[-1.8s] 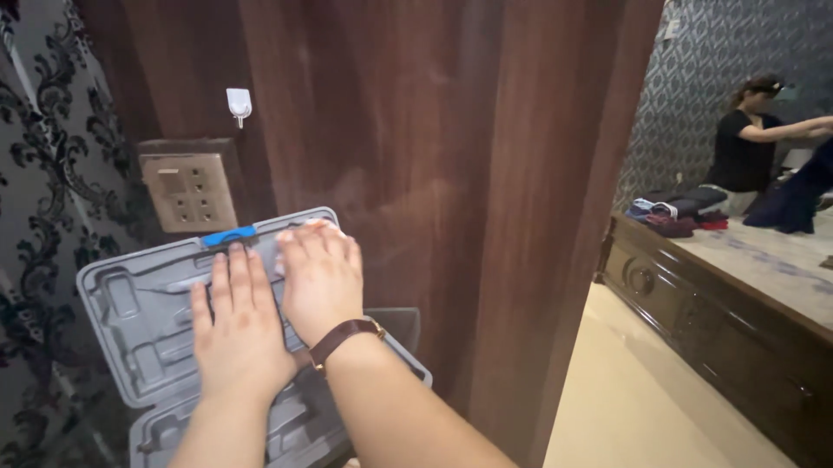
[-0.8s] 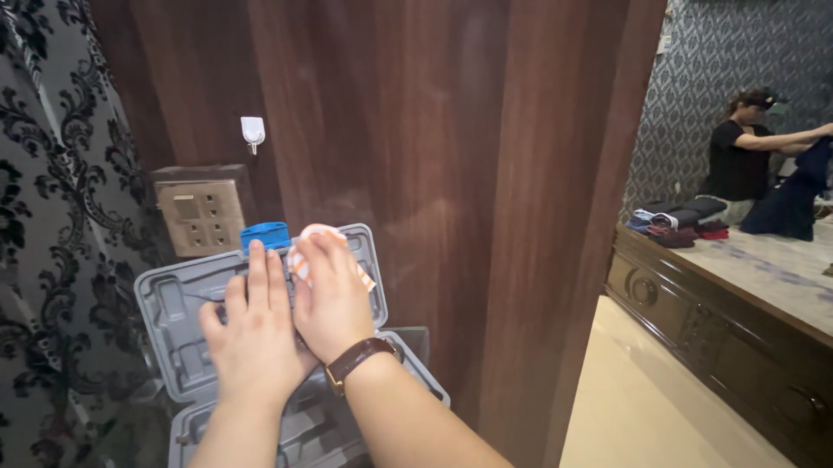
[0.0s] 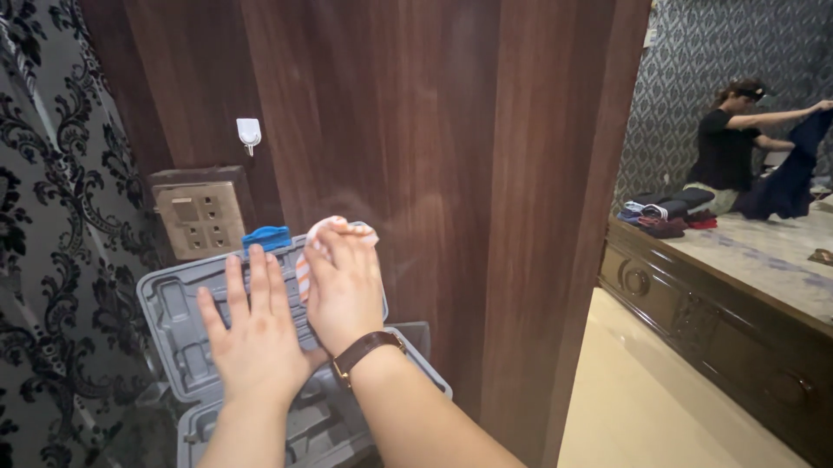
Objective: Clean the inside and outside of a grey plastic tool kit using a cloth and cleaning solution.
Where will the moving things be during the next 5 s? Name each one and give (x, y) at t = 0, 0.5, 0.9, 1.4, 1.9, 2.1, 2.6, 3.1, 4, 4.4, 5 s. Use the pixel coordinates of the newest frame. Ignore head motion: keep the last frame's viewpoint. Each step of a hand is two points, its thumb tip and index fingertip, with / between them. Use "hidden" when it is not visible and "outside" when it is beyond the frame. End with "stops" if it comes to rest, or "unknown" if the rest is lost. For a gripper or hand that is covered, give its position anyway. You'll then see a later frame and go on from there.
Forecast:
orange and white striped cloth: (329, 247) (325, 249) (338, 244) (339, 253) (345, 252) (337, 257) (333, 303) (371, 264) (368, 304) (355, 313) (336, 324)
left hand: (330, 347)/(264, 257) (330, 340)/(269, 258) (325, 341)/(268, 261) (326, 347)/(265, 260) (328, 355)/(266, 263) (330, 361)/(266, 263) (322, 347)/(268, 261) (343, 365)/(268, 263) (312, 334)/(272, 261) (303, 326)/(265, 253) (289, 388)/(231, 285)
right hand: (314, 272)/(308, 244) (305, 279)/(303, 243) (309, 281)/(311, 243) (315, 282)/(329, 241) (314, 276)/(333, 243) (320, 282)/(320, 258) (323, 327)/(319, 312) (367, 263)/(379, 265) (312, 324)/(325, 319) (292, 313)/(290, 305) (265, 336)/(274, 317)

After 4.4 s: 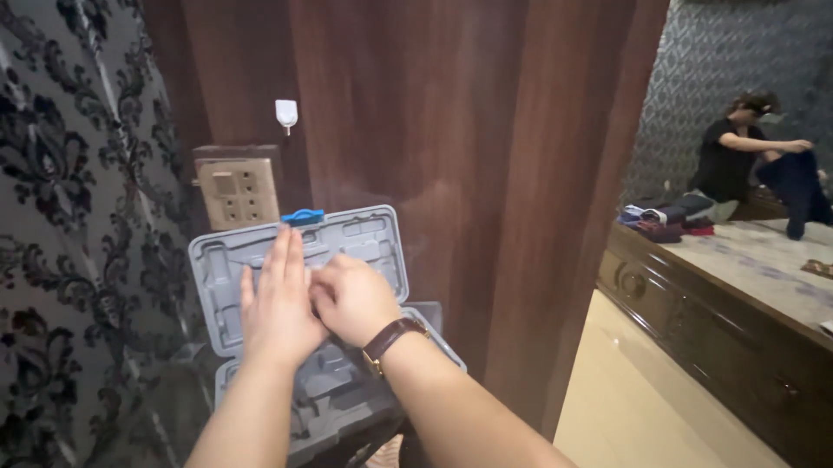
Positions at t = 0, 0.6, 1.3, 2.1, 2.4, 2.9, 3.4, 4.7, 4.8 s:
orange and white striped cloth: (372, 295) (355, 305) (375, 321) (365, 314) (295, 282) (302, 317) (242, 277) (337, 294) (331, 290)
left hand: (322, 306)/(290, 236) (308, 363)/(256, 265) (316, 361)/(261, 263) (314, 359)/(264, 265) (320, 358)/(264, 265) (303, 351)/(240, 268) (315, 357)/(236, 269) (311, 353)/(243, 271) (307, 355)/(245, 272)
right hand: (315, 292)/(312, 286) (290, 313)/(297, 296) (290, 302)/(288, 288) (309, 320)/(311, 319) (298, 288)/(307, 275) (294, 336)/(309, 327) (259, 292)/(247, 276) (281, 318)/(283, 313) (281, 316)/(284, 309)

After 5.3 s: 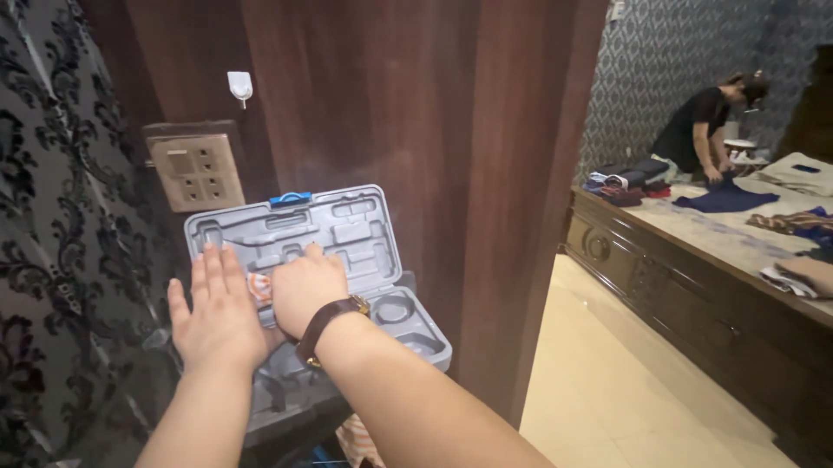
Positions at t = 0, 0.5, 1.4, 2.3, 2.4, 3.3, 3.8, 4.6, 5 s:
orange and white striped cloth: (264, 287) (288, 293) (349, 243) (355, 254) (354, 258) (353, 252) (351, 256) (334, 238) (342, 255)
grey plastic tool case: (308, 308) (303, 309) (304, 308) (293, 314) (290, 313) (291, 313) (292, 312) (297, 308) (303, 306)
left hand: (290, 335)/(222, 246) (293, 328)/(269, 245) (359, 302)/(319, 241) (344, 281)/(327, 239) (351, 297)/(335, 247) (351, 292)/(317, 237) (352, 305)/(320, 246) (346, 296)/(296, 240) (359, 305)/(276, 249)
right hand: (287, 295)/(288, 294) (303, 307)/(300, 299) (341, 261)/(340, 259) (348, 271)/(340, 256) (354, 266)/(349, 258) (340, 267)/(339, 268) (358, 246)/(361, 234) (331, 235)/(324, 226) (343, 255)/(348, 249)

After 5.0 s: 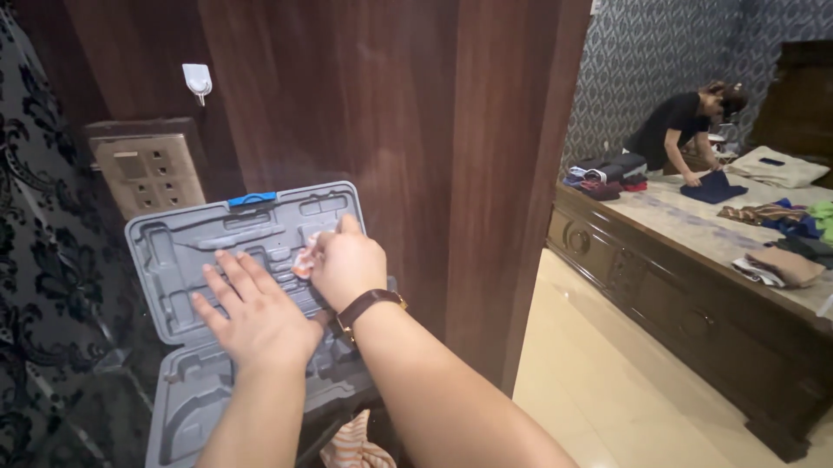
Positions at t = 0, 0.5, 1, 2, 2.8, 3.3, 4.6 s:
orange and white striped cloth: (310, 260) (288, 250) (281, 251) (160, 286) (211, 265) (196, 238) (212, 258)
grey plastic tool case: (267, 317) (262, 319) (273, 317) (271, 323) (276, 323) (280, 315) (292, 316)
left hand: (330, 313)/(235, 254) (318, 321)/(220, 262) (284, 322)/(190, 291) (270, 302)/(137, 301) (158, 275)/(148, 273) (150, 260)/(160, 274) (172, 256)/(166, 260)
right hand: (310, 259)/(316, 253) (270, 263)/(268, 254) (235, 249)/(235, 245) (179, 285)/(182, 275) (196, 308)/(185, 300) (182, 282)/(171, 255) (197, 310)/(187, 285)

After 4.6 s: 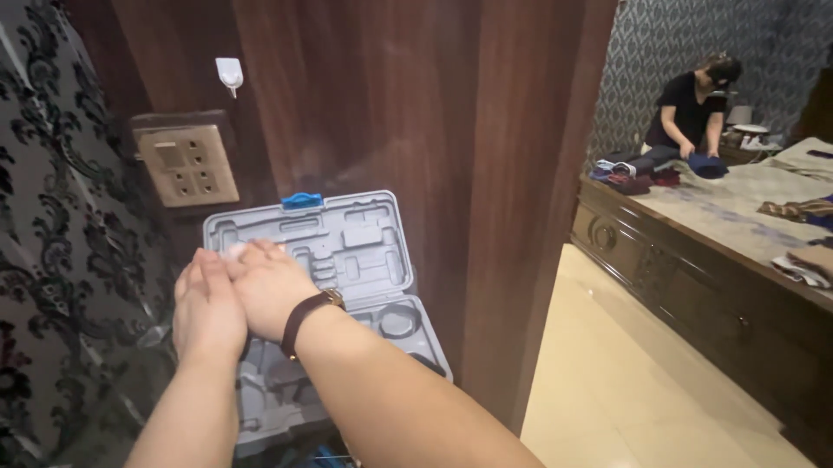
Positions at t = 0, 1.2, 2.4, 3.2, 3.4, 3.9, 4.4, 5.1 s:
orange and white striped cloth: (243, 255) (252, 268) (207, 285) (308, 220) (308, 220) (344, 219) (349, 216) (349, 208)
grey plastic tool case: (319, 313) (305, 317) (258, 299) (300, 305) (300, 303) (297, 307) (292, 306) (292, 300)
left hand: (207, 252)/(201, 255) (202, 283)/(211, 306) (134, 271)/(145, 294) (316, 297)/(283, 225) (311, 300)/(276, 229) (307, 293)/(273, 231) (301, 299)/(262, 232) (311, 266)/(283, 197)
right hand: (229, 305)/(220, 280) (241, 317)/(226, 311) (203, 333)/(183, 299) (306, 249)/(297, 230) (305, 246)/(293, 229) (311, 220)/(308, 214) (319, 225)/(321, 198) (310, 228)/(314, 184)

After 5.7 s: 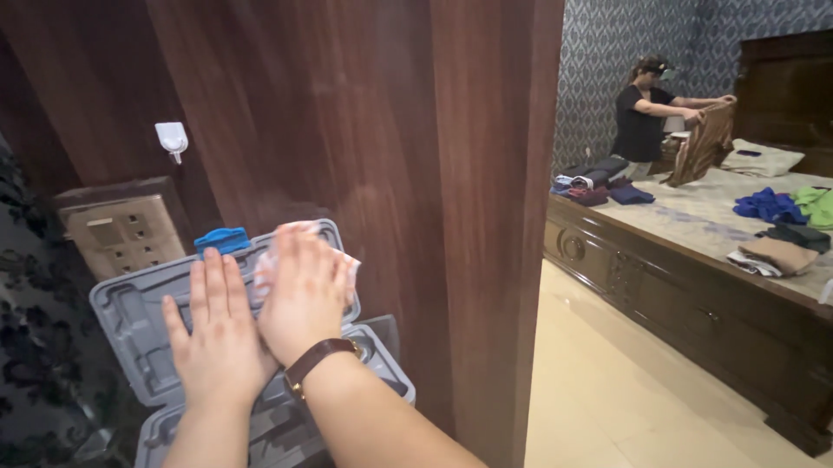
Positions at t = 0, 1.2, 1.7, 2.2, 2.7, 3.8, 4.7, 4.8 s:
orange and white striped cloth: (306, 261) (263, 273) (168, 287) (194, 287) (272, 281) (265, 283) (312, 274) (318, 279)
left hand: (270, 323)/(222, 259) (246, 368)/(129, 305) (213, 331)/(96, 311) (198, 346)/(90, 317) (237, 356)/(167, 286) (225, 330)/(189, 280) (299, 353)/(255, 274) (301, 354)/(257, 273)
right hand: (271, 278)/(278, 232) (222, 307)/(212, 253) (154, 323)/(123, 292) (175, 352)/(124, 311) (246, 311)/(249, 274) (222, 307)/(220, 287) (277, 290)/(285, 259) (273, 289)/(288, 254)

